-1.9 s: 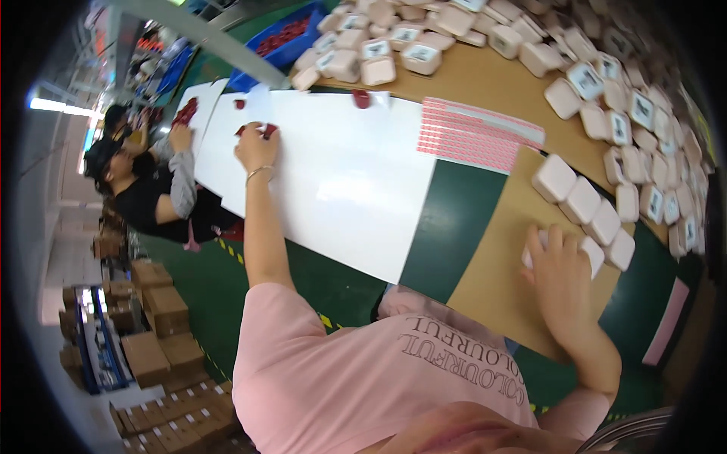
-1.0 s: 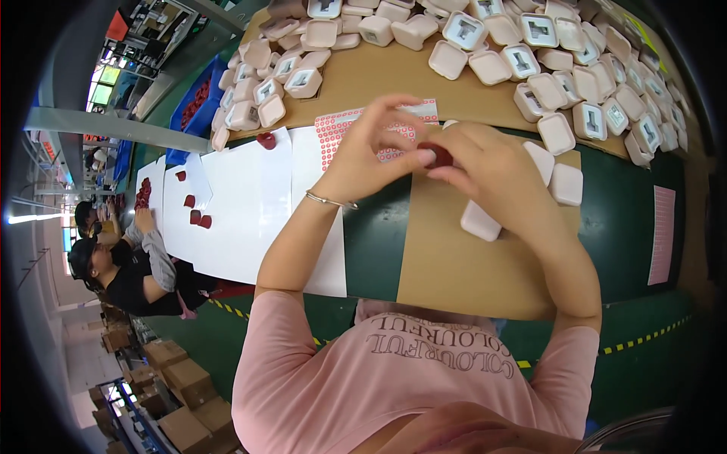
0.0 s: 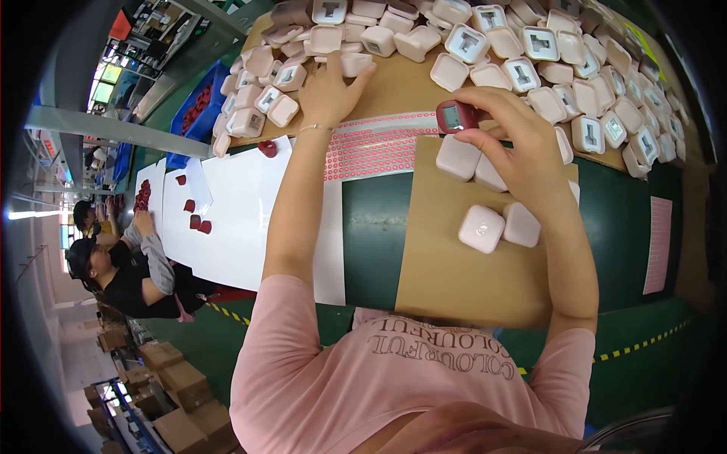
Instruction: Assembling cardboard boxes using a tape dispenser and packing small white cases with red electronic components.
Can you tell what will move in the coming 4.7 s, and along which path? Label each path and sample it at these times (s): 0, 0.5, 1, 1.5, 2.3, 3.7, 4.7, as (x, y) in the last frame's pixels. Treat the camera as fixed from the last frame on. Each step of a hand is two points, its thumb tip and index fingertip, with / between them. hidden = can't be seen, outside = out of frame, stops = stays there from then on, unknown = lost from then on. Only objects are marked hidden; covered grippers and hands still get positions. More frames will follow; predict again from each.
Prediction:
red electronic device: (457, 117) (452, 122) (429, 157) hidden hidden hidden hidden
red electronic device: (206, 227) (206, 227) (206, 227) (206, 227) (191, 228) (499, 100) (421, 162)
small white case: (350, 64) (410, 127) (407, 145) (434, 156) (440, 225) (452, 229) (452, 229)
small white case: hidden hidden hidden hidden hidden (454, 30) (418, 153)
left hand: (372, 73)/(337, 57) (407, 134)/(389, 91) (412, 132)/(428, 113) (430, 200)/(442, 134) (226, 197)/(211, 188) (463, 49)/(449, 15) (419, 120)/(448, 119)
right hand: (468, 137)/(461, 99) (471, 138)/(457, 103) (436, 174)/(432, 139) (474, 186)/(479, 92) (441, 250)/(426, 227) (504, 125)/(502, 80) (449, 177)/(437, 140)

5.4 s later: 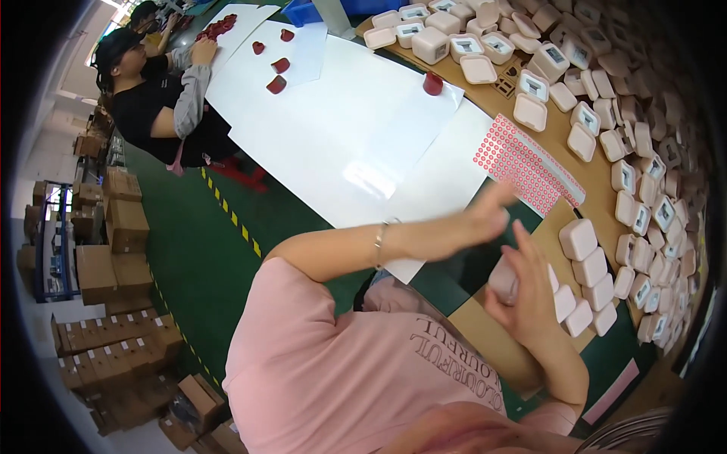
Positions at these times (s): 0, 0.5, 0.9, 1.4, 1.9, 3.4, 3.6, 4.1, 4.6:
red electronic device: (276, 84) (268, 92) (261, 88) (581, 234) (680, 272) (624, 232) (623, 234) (615, 232) (623, 236)
small white case: (586, 118) (586, 118) (586, 118) (586, 118) (578, 106) (596, 208) (598, 213) (596, 206) (596, 216)
left hand: (488, 202)/(496, 178) (279, 97)/(263, 86) (270, 87)/(263, 89) (542, 226)/(562, 207) (567, 100)/(586, 112) (587, 237)/(616, 189) (586, 240)/(618, 193) (587, 236)/(616, 186) (583, 244)/(617, 197)
right hand: (491, 289)/(498, 251) (479, 287)/(483, 236) (462, 291)/(467, 238) (554, 252)/(581, 212) (647, 258)/(673, 246) (599, 245)/(622, 228) (600, 247)/(622, 228) (585, 250)/(615, 218) (594, 249)/(619, 227)

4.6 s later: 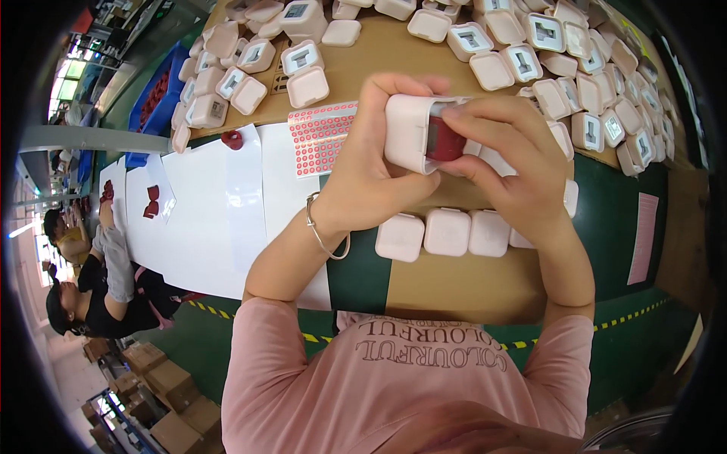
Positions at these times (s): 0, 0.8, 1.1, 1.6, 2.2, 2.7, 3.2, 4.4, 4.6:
red electronic device: (445, 136) (434, 147) hidden hidden hidden hidden hidden hidden hidden
small white case: (456, 147) (456, 147) (456, 147) (456, 147) (456, 147) (467, 151) (471, 139) (459, 151) (459, 151)
small white case: (570, 197) (570, 197) (570, 197) (570, 197) (570, 197) (570, 186) (570, 173) (562, 185) (568, 186)
small white case: (521, 237) (521, 237) (521, 237) (521, 237) (521, 237) (521, 237) (521, 237) (521, 237) (553, 246)
small white case: (400, 236) (400, 236) (400, 236) (401, 235) (459, 223) (459, 223) (459, 223) (459, 223) (451, 241)
small white case: (415, 133) (406, 149) (440, 177) (340, 234) (393, 170) (431, 151) (435, 139) (413, 150) (413, 150)
left hand: (432, 172)/(426, 88) (325, 96)/(401, 74) (424, 259)/(410, 56) (354, 259)/(359, 200) (401, 194)/(415, 140) (447, 173)/(467, 127) (468, 161)/(470, 115) (441, 312)/(472, 298) (460, 258)/(487, 219)
right hand: (453, 164)/(452, 121) (421, 235)/(448, 101) (423, 224)/(437, 133) (409, 257)/(385, 223) (494, 233)/(493, 190) (567, 187)/(576, 163) (556, 167)/(582, 147) (544, 194)/(558, 154) (542, 239)/(572, 189)

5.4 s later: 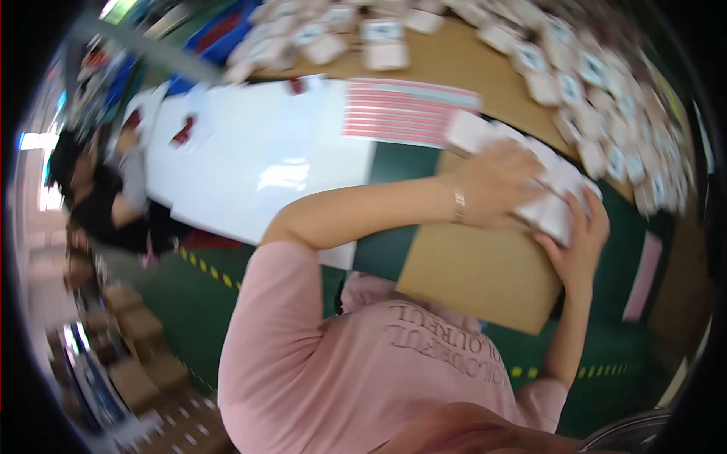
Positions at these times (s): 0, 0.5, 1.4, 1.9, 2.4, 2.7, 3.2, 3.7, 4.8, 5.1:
red electronic device: hidden hidden (484, 159) (606, 125) (583, 123) (526, 128) (521, 146) hidden hidden hidden
red electronic device: hidden hidden (185, 136) (185, 136) (185, 136) (185, 136) (185, 136) (185, 136) (260, 84) (549, 135)
small white case: (559, 224) (582, 232) stops
small white case: (383, 31) (383, 31) (383, 31) (376, 27) (450, 42) (496, 115) (515, 142) (506, 189) (454, 177) (453, 177)
left hand: (517, 225)/(541, 192) (218, 100)/(205, 94) (459, 163)/(466, 146) (365, 24)/(391, 18) (464, 80)/(460, 21) (508, 156)/(522, 93) (520, 97)/(521, 93) (489, 208)/(511, 158) (278, 81)/(264, 59) (533, 155)/(549, 94)
right hand: (541, 234)/(572, 192) (581, 210)/(595, 178) (490, 197)/(501, 139) (597, 141)/(624, 115) (575, 147)/(602, 109) (528, 157)/(543, 119) (554, 177)/(582, 99) (476, 203)/(535, 127) (470, 192)/(466, 146) (541, 172)/(547, 131)

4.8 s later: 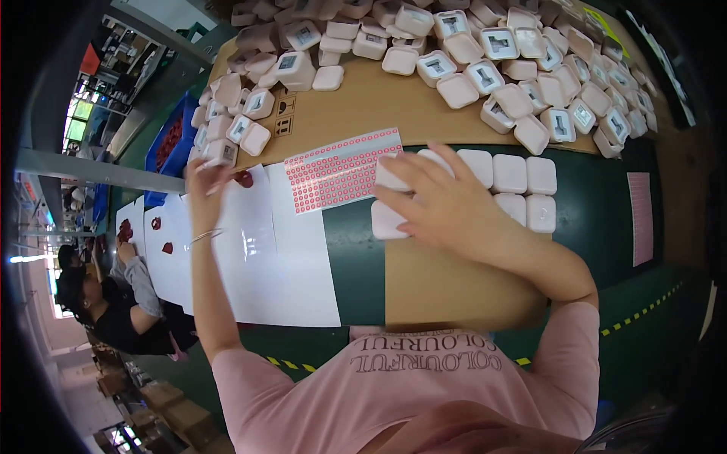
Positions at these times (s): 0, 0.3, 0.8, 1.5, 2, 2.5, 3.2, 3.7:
red electronic device: (212, 187) (444, 153) (608, 73) (501, 122) (437, 172) hidden hidden hidden
small white case: hidden hidden hidden (431, 109) (416, 168) (414, 176) (546, 248) (529, 251)
left hand: (228, 178)/(209, 162) (449, 171)/(444, 103) (426, 71)/(446, 62) (440, 146)/(426, 85) (439, 201)/(430, 140) (421, 181)/(414, 123) (325, 234)/(321, 220) (173, 244)/(168, 248)
right hand: (409, 226)/(384, 191) (465, 183)/(449, 145) (594, 93)/(604, 59) (502, 145)/(508, 101) (451, 186)/(438, 154) (445, 266)/(455, 144) (541, 264)/(547, 236) (533, 218)/(524, 211)

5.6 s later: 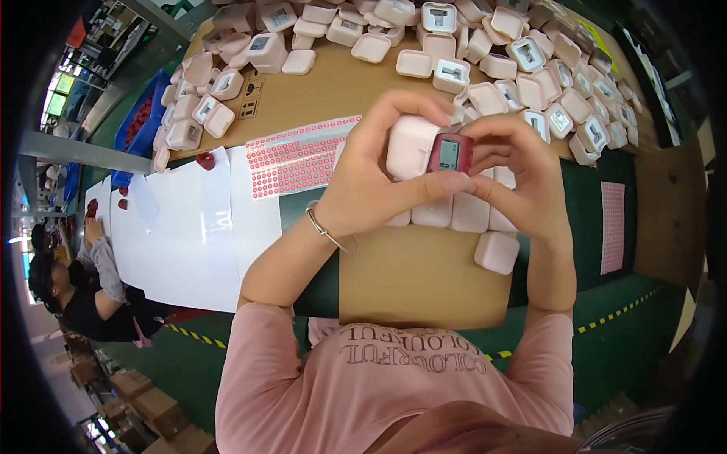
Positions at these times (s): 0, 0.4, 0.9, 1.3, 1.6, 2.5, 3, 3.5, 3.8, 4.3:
red electronic device: (451, 153) (457, 161) (456, 153) (436, 162) (449, 197) hidden hidden hidden hidden hidden
red electronic device: (206, 161) (206, 161) (206, 161) (206, 161) (206, 161) (202, 163) (259, 166) (478, 156) (610, 123) (491, 168)
small white case: (412, 148) (417, 159) (416, 152) (415, 161) (438, 194) (482, 242) (456, 253) (463, 256) stops
small white case: (451, 75) (451, 75) (451, 75) (451, 75) (451, 75) (451, 75) (451, 75) (451, 75) (463, 72) (487, 43)
left hand: (459, 196)/(442, 113) (464, 195)/(454, 142) (467, 196)/(447, 121) (403, 113)/(427, 115) (414, 135)/(434, 140) (223, 183)/(214, 166) (276, 175)/(262, 167) (501, 169)/(498, 124) (510, 110)/(501, 67) (509, 81)/(487, 30)
right hand: (462, 182)/(466, 131) (469, 176)/(468, 130) (464, 184)/(466, 124) (438, 201)/(448, 149) (436, 229)/(460, 138) (468, 260)/(459, 242) (455, 236)/(440, 222) (511, 179)/(509, 146) (602, 139)/(621, 113) (497, 188)/(503, 148)

